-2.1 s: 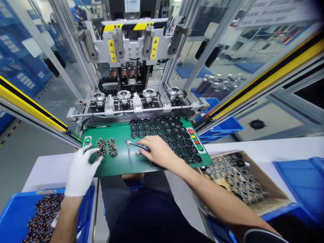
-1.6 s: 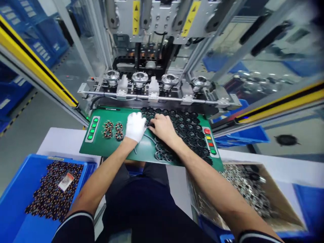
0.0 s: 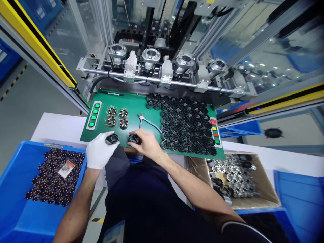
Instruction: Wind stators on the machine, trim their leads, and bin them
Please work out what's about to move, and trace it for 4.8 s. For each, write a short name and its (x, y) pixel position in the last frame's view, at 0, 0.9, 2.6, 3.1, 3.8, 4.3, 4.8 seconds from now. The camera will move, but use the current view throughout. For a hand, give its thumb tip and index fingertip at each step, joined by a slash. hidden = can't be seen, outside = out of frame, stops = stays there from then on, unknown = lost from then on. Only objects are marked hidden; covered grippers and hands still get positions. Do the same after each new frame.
unwound stator core: (112, 139) (109, 136) (120, 47) (116, 41) stops
unwound stator core: (134, 139) (139, 130) (150, 49) (153, 48) stops
unwound stator core: (150, 104) (150, 104) (150, 104) (150, 104) (128, 132) (114, 134) (111, 135)
unwound stator core: (157, 105) (157, 105) (157, 105) (162, 102) (149, 137) (129, 136) (137, 135)
left hand: (117, 140)/(114, 132) (115, 134)/(111, 124) (117, 54)/(120, 31) (145, 97)/(144, 94) (134, 136)/(128, 122) (121, 137)/(114, 130) (117, 139)/(107, 130)
right hand: (128, 143)/(130, 136) (136, 134)/(137, 124) (150, 62)/(149, 47) (163, 100)/(164, 99) (148, 141)/(150, 129) (127, 142)/(129, 135) (137, 141)/(139, 132)

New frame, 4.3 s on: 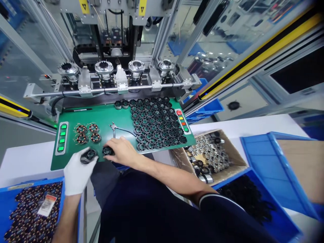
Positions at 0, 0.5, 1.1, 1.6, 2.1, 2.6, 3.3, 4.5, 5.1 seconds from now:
unwound stator core: (89, 156) (82, 159) (85, 165) (121, 120) (134, 45) (136, 55) (138, 55) (135, 65) (135, 65)
unwound stator core: (108, 151) (111, 150) (110, 152) (140, 120) (176, 45) (169, 55) (169, 54) (166, 64) (164, 66)
left hand: (95, 157)/(88, 151) (88, 163)/(77, 155) (94, 160)/(86, 153) (127, 126)/(118, 112) (139, 57)/(135, 39) (138, 66)/(137, 54) (139, 70)/(138, 56) (113, 101)/(113, 99) (73, 75)/(73, 65)
right hand: (104, 159)/(104, 152) (106, 159)/(108, 148) (103, 158)/(103, 148) (142, 133)/(140, 114) (173, 54)/(173, 42) (167, 66)/(165, 55) (170, 64)/(165, 55) (168, 76)/(164, 64) (161, 70)/(157, 58)

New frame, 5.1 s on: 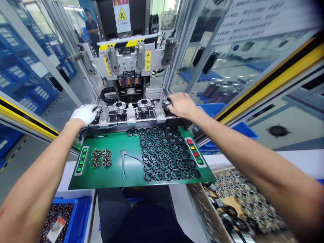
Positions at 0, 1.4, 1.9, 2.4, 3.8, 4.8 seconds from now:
copper-wound stator: (96, 163) hidden (149, 235) (143, 216) (153, 220) (135, 218)
right hand: (166, 105)/(163, 96) (202, 166)/(202, 161) outside/(147, 214) (141, 220)/(140, 203) (149, 223)/(147, 201) (141, 223)/(143, 217)

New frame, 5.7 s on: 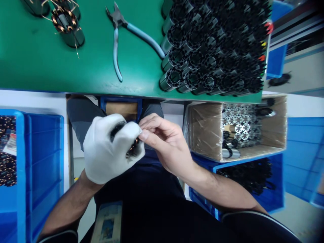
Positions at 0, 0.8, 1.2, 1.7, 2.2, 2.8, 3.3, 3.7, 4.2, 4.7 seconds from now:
copper-wound stator: (132, 146) (133, 153) (136, 158) (136, 158) (86, 116) (15, 55) (18, 47) stops
copper-wound stator: (68, 26) (68, 26) (68, 26) (68, 26) (68, 26) (68, 32) (92, 135) (119, 130) (126, 135) (127, 148)
left hand: (134, 137)/(137, 130) (141, 156)/(148, 141) (146, 157)/(154, 150) (144, 155)/(148, 151) unknown
right hand: (133, 142)/(137, 136) (160, 162)/(157, 150) (151, 168)/(163, 167) (151, 166)/(162, 167) (147, 164)/(156, 163) (79, 31)/(67, 31) (62, 177)/(73, 121) (105, 148)/(109, 111) (122, 150)/(120, 114) (120, 157)/(109, 124)

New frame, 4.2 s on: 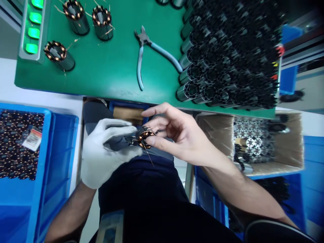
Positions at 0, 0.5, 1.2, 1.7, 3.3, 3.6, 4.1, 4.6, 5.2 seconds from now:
copper-wound stator: (145, 138) (143, 149) (137, 153) (131, 144) (141, 156) (139, 157) (143, 156) (138, 149) (86, 64)
left hand: (132, 140)/(132, 134) (140, 144)/(136, 146) (145, 149)/(142, 130) (140, 145)/(127, 126) (145, 162)/(150, 141) (145, 156)/(151, 145) (152, 155)/(153, 153) (143, 154)/(151, 149) (90, 74)/(85, 67)
right hand: (143, 151)/(143, 118) (140, 157)/(131, 127) (139, 151)/(143, 144) (141, 152)/(145, 149) (168, 158)/(164, 150) (150, 164)/(166, 164) (155, 160)/(166, 163) (155, 159)/(164, 161) (123, 27)/(103, 22)

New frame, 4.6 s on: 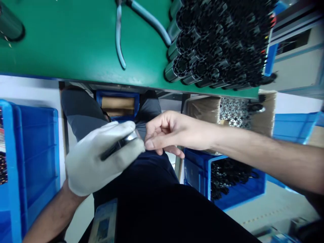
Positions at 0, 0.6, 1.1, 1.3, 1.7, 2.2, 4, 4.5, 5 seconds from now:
copper-wound stator: outside outside (99, 93) (126, 124) (140, 121) (139, 118) (119, 136) (119, 142) (127, 151)
copper-wound stator: (124, 140) (44, 34) (36, 19) stops
left hand: (131, 145)/(138, 139) (51, 48)/(40, 35) (87, 110)/(16, 61) (128, 131)/(103, 105) (113, 138)/(117, 132) (116, 129)/(111, 113) (121, 140)/(108, 114) (134, 137)/(123, 127) (134, 138)/(134, 127)
right hand: (141, 150)/(152, 150) outside (63, 96)/(71, 96) unknown

